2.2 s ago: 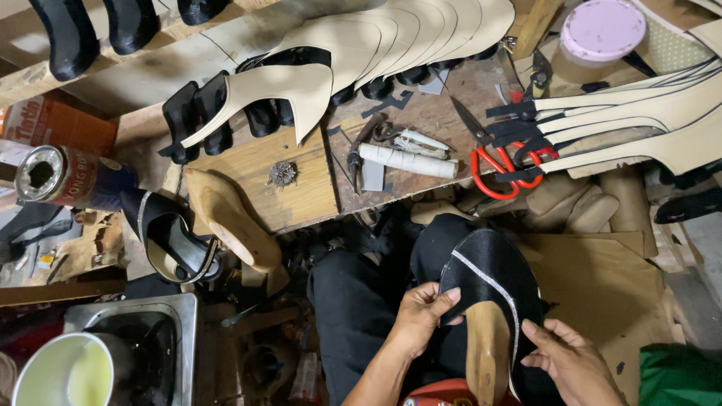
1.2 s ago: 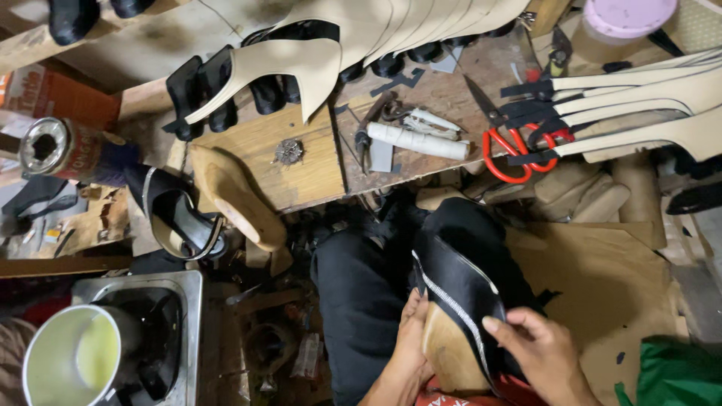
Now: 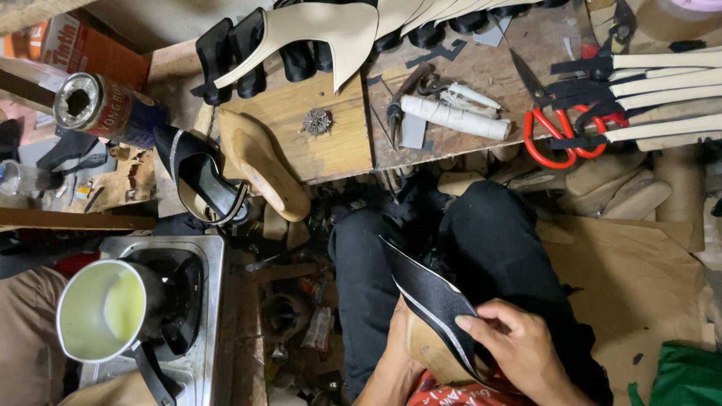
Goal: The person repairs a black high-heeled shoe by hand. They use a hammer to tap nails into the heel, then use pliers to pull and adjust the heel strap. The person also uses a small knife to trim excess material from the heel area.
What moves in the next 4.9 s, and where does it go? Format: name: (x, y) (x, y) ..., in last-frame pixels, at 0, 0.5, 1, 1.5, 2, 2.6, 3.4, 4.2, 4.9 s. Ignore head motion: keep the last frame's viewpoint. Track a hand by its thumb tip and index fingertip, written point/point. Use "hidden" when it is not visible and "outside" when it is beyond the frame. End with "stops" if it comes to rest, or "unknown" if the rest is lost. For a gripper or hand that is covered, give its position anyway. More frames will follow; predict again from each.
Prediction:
black shoe upper on wooden last: (434, 318) (432, 319) (431, 320) (434, 327) (435, 299) (431, 266) (437, 280) (443, 282) (445, 284)
left hand: (415, 283)/(431, 280) (416, 287)/(430, 285) (414, 291)/(427, 288) (421, 297)/(437, 297) (402, 262)/(421, 259) (452, 278)/(438, 259) (440, 303)/(417, 280) (445, 309)/(426, 289) (431, 321)/(446, 300)
right hand: (466, 322)/(470, 320) (469, 321)/(464, 323) (468, 325)/(463, 329) (470, 334)/(456, 306) (484, 298)/(471, 275) (476, 278)/(472, 264) (460, 294)/(462, 288) (462, 289)/(465, 287) (464, 293)/(461, 253)

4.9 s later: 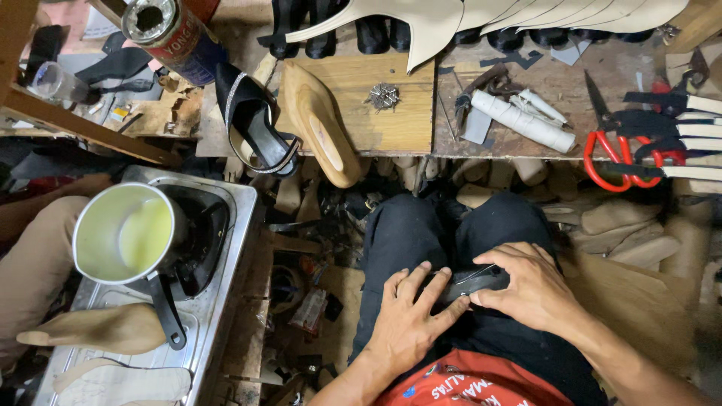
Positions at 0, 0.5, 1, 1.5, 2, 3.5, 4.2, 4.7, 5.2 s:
black shoe upper on wooden last: (463, 285) (474, 229) (469, 233) (471, 237) (476, 250) (488, 287) (488, 283) (482, 282) (482, 281)
hammer with white-wrapped handle: (512, 118) (510, 118) (523, 264) (504, 274) (541, 224) (543, 129) (543, 129) (543, 129) (537, 117)
left hand: (445, 317)/(466, 299) (444, 258)/(454, 232) (443, 262)/(448, 237) (443, 266)/(440, 246) (460, 279)/(456, 237) (499, 272)/(495, 260) (497, 264)/(492, 256) (491, 261)/(488, 254) (489, 260)/(486, 255)
right hand: (476, 298)/(479, 260) (497, 128)/(501, 102) (530, 287)/(522, 279) (517, 303)/(516, 291) (540, 238)/(540, 210) (514, 255)/(506, 246) (514, 121)/(516, 106) (527, 110)/(534, 98) (512, 131)/(514, 94)

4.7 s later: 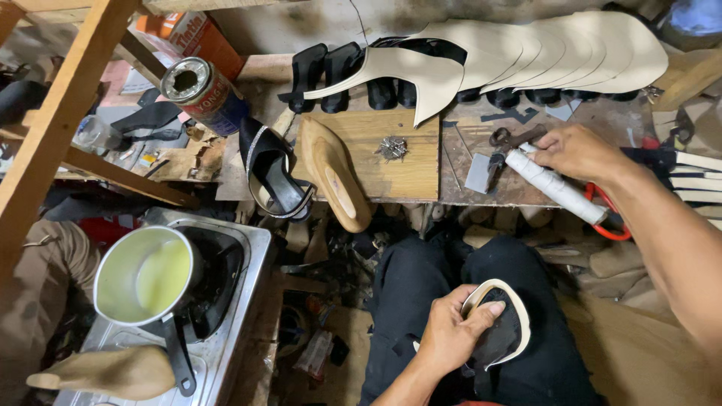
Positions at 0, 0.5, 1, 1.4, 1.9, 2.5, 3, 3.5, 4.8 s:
black shoe upper on wooden last: (492, 327) (491, 326) (488, 325) (497, 327) (515, 333) (530, 350) (535, 368) (527, 352) (525, 340)
hammer with white-wrapped handle: (544, 182) (537, 168) (493, 160) stops
pliers with white-wrapped handles: (525, 143) (525, 143) (525, 143) (537, 144) (593, 322) (633, 371) (657, 381) (625, 361) (569, 357)
left hand: (500, 306)/(497, 298) (498, 305)/(495, 299) (495, 305)/(492, 298) (504, 305)/(500, 298) (524, 317)/(518, 299) (558, 353)/(544, 323) (579, 385)/(570, 350) (564, 354)/(553, 323) (530, 336)/(533, 298)
right hand: (527, 158)/(534, 146) (514, 178)/(514, 144) (499, 153)/(508, 140) (544, 152)/(547, 134) (591, 345)/(568, 325) (632, 370)/(610, 369) (664, 388)/(662, 400) (610, 371)/(633, 382) (562, 359)/(574, 359)

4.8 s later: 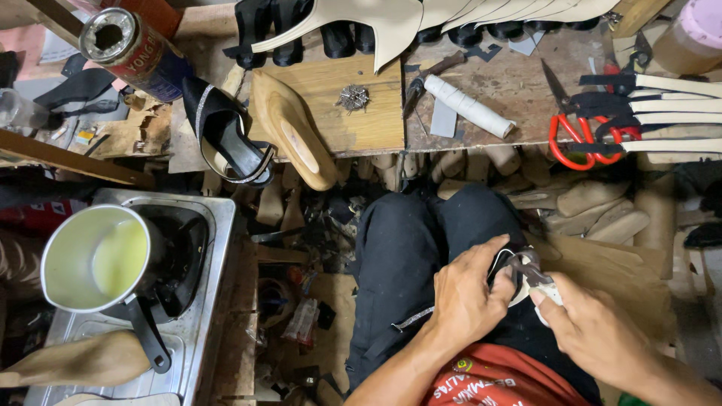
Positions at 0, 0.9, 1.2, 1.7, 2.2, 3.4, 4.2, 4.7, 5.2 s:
black shoe upper on wooden last: (499, 280) (458, 284) (463, 285) (461, 275) (454, 265) (459, 298) (460, 316) (462, 320) (454, 205)
pliers with white-wrapped handles: (539, 284) (496, 285) (503, 276) (511, 267) (512, 337) hidden hidden hidden (519, 350)
left hand: (504, 275)/(504, 238) (462, 248)/(458, 239) (464, 255)/(462, 233) (452, 264)/(450, 226) (447, 249)/(443, 224) (419, 281)/(437, 269) (419, 288)/(433, 291) (406, 293)/(503, 314) (471, 252)/(432, 207)
right hand: (535, 294)/(545, 292) (488, 292)/(502, 302) (495, 283)/(505, 296) (510, 285)/(512, 275) (517, 343)/(519, 337) (521, 282)/(505, 267) (504, 289)/(499, 285) (502, 286)/(497, 290) (522, 357)/(521, 336)

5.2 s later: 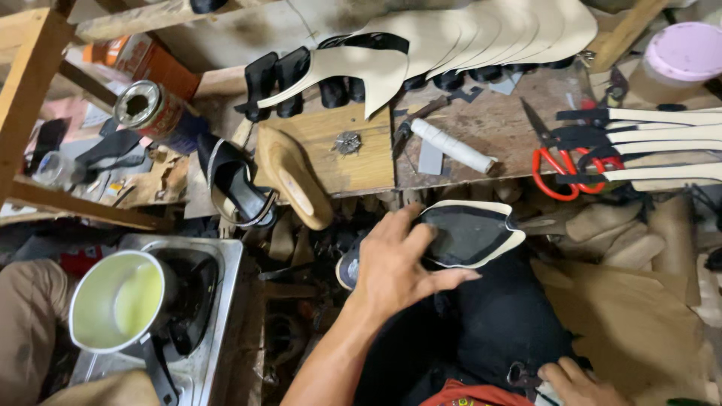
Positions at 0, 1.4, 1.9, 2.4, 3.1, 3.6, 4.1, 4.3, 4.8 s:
black shoe upper on wooden last: (446, 239) (450, 263) (452, 266) (452, 264) (457, 271) stops
pliers with white-wrapped handles: (539, 387) (507, 270) (522, 279) (504, 270) (486, 319) (505, 311) (496, 299) (499, 308) (508, 298)
left hand: (465, 285)/(426, 242) (480, 290)/(470, 265) (481, 293)/(476, 272) (481, 287)/(475, 258) (449, 297)/(455, 265) (454, 301)/(463, 269) (467, 282)/(469, 248) stops
right hand: (543, 394)/(540, 371) (502, 280)/(510, 284) (520, 285)/(519, 289) (503, 272)/(498, 278) (495, 330)/(475, 311) (504, 327)/(495, 289) (505, 316)/(504, 292) (497, 319)/(489, 308) (502, 307)/(501, 296)

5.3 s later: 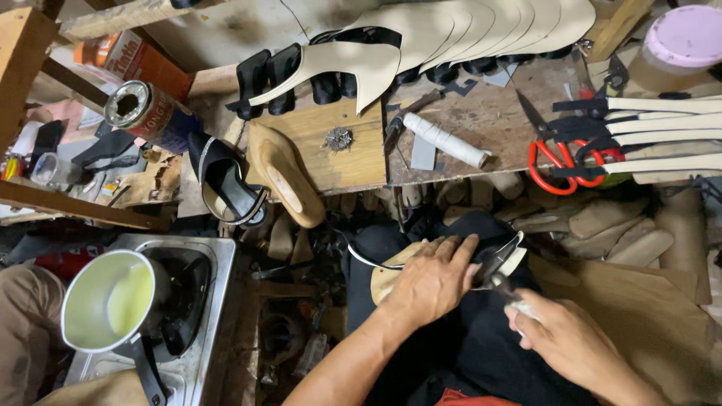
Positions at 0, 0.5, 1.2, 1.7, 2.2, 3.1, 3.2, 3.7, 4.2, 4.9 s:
black shoe upper on wooden last: (453, 266) (460, 261) (452, 263) (443, 238) (432, 260) stops
pliers with white-wrapped handles: (517, 304) (496, 280) (522, 285) (499, 290) (444, 320) (448, 315) (449, 316) (466, 313) (465, 311) (487, 312)
left hand: (475, 271)/(471, 234) (464, 267)/(465, 226) (482, 268)/(473, 236) (400, 250)/(391, 219) (400, 303)/(396, 272) (416, 304)/(410, 269) (418, 292)/(413, 263) (418, 304)/(416, 274) (433, 293)/(418, 275) (415, 295)/(413, 267)
right hand: (509, 309)/(510, 300) (499, 282)/(497, 296) (509, 280)/(511, 300) (494, 297)/(480, 299) (448, 333)/(435, 315) (456, 331)/(452, 304) (453, 331)/(447, 310) (464, 327)/(460, 326) (469, 322)/(476, 323) (468, 309)/(470, 301)

